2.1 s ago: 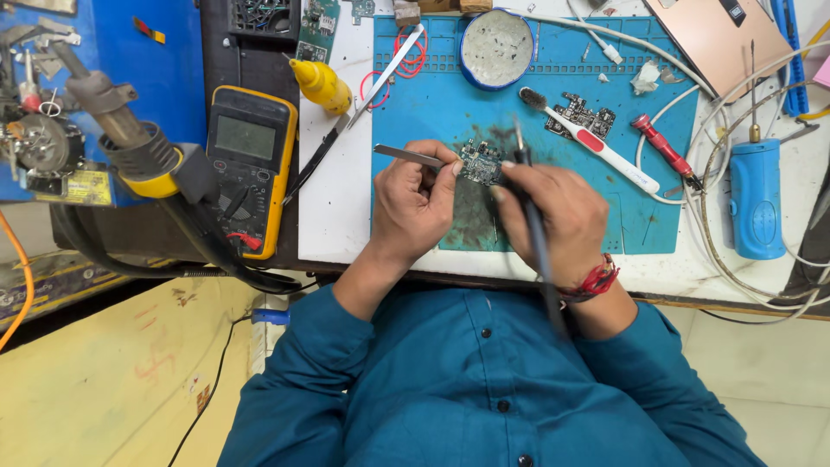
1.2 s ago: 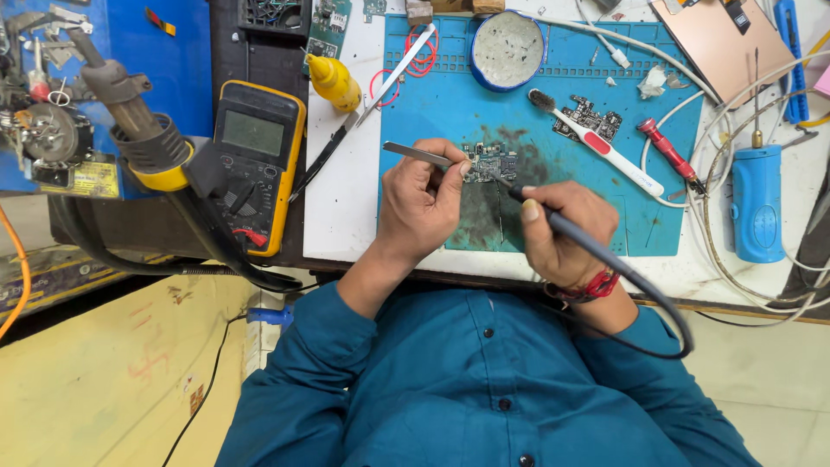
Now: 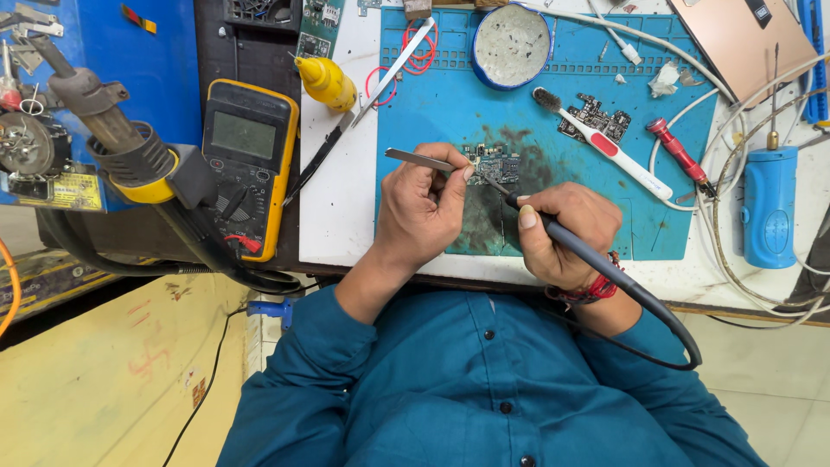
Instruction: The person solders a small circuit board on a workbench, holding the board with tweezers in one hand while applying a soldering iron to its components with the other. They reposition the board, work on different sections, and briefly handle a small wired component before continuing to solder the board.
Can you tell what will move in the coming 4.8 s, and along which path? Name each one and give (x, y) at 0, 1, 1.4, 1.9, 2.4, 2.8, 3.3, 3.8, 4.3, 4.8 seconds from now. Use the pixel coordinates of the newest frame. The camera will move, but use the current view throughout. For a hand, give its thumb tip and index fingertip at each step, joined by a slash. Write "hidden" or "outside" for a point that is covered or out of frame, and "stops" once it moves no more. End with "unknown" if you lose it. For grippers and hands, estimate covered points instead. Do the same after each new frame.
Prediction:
small green circuit board: (490, 165) (492, 175) (486, 186) (487, 188) (483, 190) (483, 189) (482, 189) (476, 190) (467, 198) (462, 207)
metal tweezers: (427, 162) (427, 172) (421, 182) (422, 185) (418, 186) (418, 185) (416, 185) (412, 187) (404, 195) (399, 201)
grey soldering iron: (559, 233) (558, 244) (551, 255) (552, 259) (547, 262) (548, 260) (547, 259) (540, 260) (529, 269) (523, 276)
left hand: (467, 167)/(461, 163) (468, 178)/(463, 172) (461, 188)/(455, 181) (462, 191)/(456, 187) (458, 193)/(453, 189) (459, 191)/(453, 187) (458, 191)/(452, 187) (453, 192)/(448, 188) (445, 201)/(439, 197) (438, 209)/(432, 203)
right hand: (526, 204)/(532, 206) (528, 213)/(533, 217) (520, 226)/(526, 230) (520, 230)/(526, 232) (514, 231)/(520, 233) (515, 232)/(523, 233) (516, 229)/(521, 230) (509, 229)/(515, 231) (500, 239)/(504, 239) (494, 245)/(496, 243)

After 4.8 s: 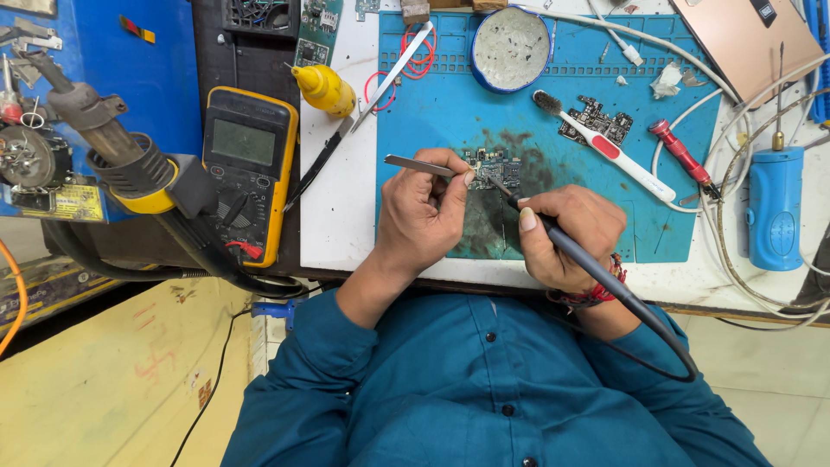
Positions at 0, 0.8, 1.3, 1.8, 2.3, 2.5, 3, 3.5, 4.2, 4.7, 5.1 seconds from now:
small green circuit board: (493, 170) (485, 171) (482, 176) (482, 177) (483, 183) (481, 185) (477, 184) (472, 182) (466, 189) stops
metal tweezers: (427, 167) (420, 169) (417, 174) (418, 175) (417, 180) (422, 187) (419, 189) (410, 187) (409, 181) (400, 177) (410, 183)
grey soldering iron: (559, 237) (557, 238) (550, 244) (552, 245) (553, 251) (548, 251) (540, 250) (532, 246) (508, 234) (533, 235) (550, 243)
left hand: (468, 174)/(462, 167) (461, 176)/(455, 170) (458, 180)/(452, 174) (458, 180)/(452, 176) (459, 186)/(453, 180) (459, 188)/(455, 179) (455, 189)/(453, 180) stops
right hand: (527, 208)/(529, 205) (525, 207)/(529, 207) (521, 214)/(525, 211) (523, 216)/(526, 215) (524, 221)/(528, 220) (520, 222)/(524, 219) (512, 220)/(516, 218) (505, 217)/(509, 215) (487, 203)/(484, 182) (495, 205)/(512, 173) (524, 216)/(530, 219)

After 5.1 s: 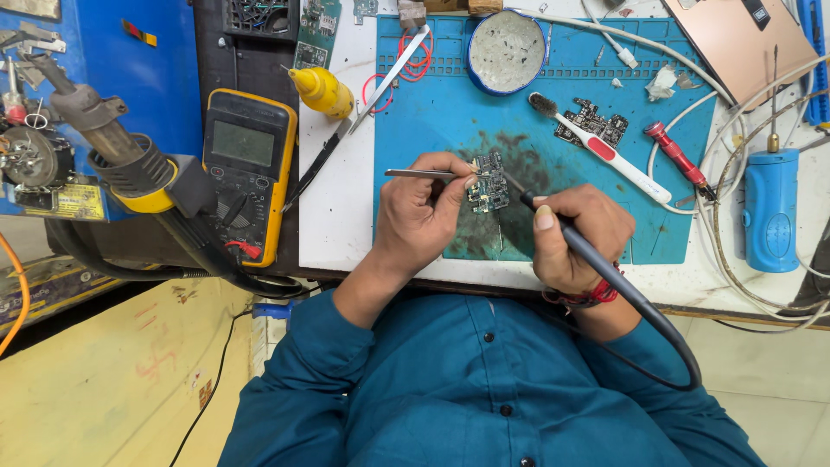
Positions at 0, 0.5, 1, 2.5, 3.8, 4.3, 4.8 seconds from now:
right hand: (543, 206)/(549, 209) (530, 204)/(535, 208) (530, 204)/(536, 208) (529, 205)/(536, 211) (532, 211)/(535, 215) (533, 213)/(537, 215) (554, 208)/(558, 195)

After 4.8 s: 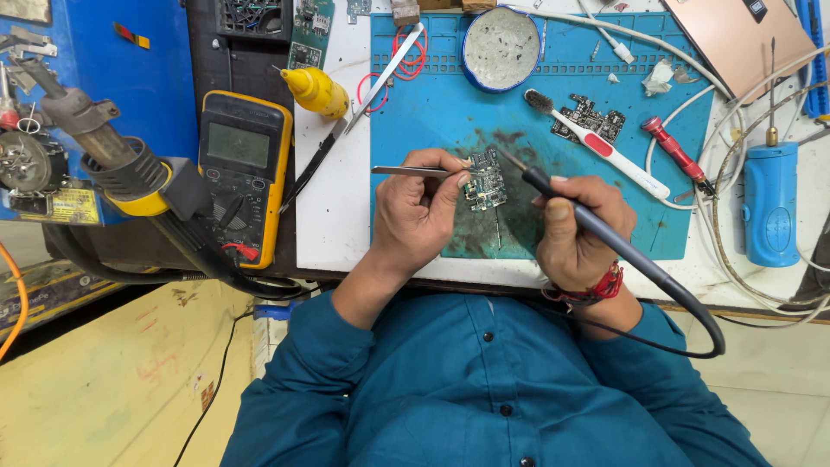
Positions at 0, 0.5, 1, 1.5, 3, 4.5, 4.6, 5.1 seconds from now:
metal tweezers: (419, 171) (423, 173) (426, 174) (430, 177) (431, 183) stops
grey soldering iron: (581, 215) (573, 232) (571, 232) (571, 232) (570, 237) (565, 241) stops
left hand: (464, 173)/(458, 165) (468, 177)/(461, 168) (471, 178)/(462, 174) (472, 181)/(466, 175) (475, 187)/(469, 181) (467, 186)/(461, 179) stops
right hand: (554, 197)/(558, 184) (542, 205)/(546, 210) (539, 203)/(543, 208) (538, 204)/(543, 206) (538, 209)/(544, 213) (535, 215)/(540, 219) stops

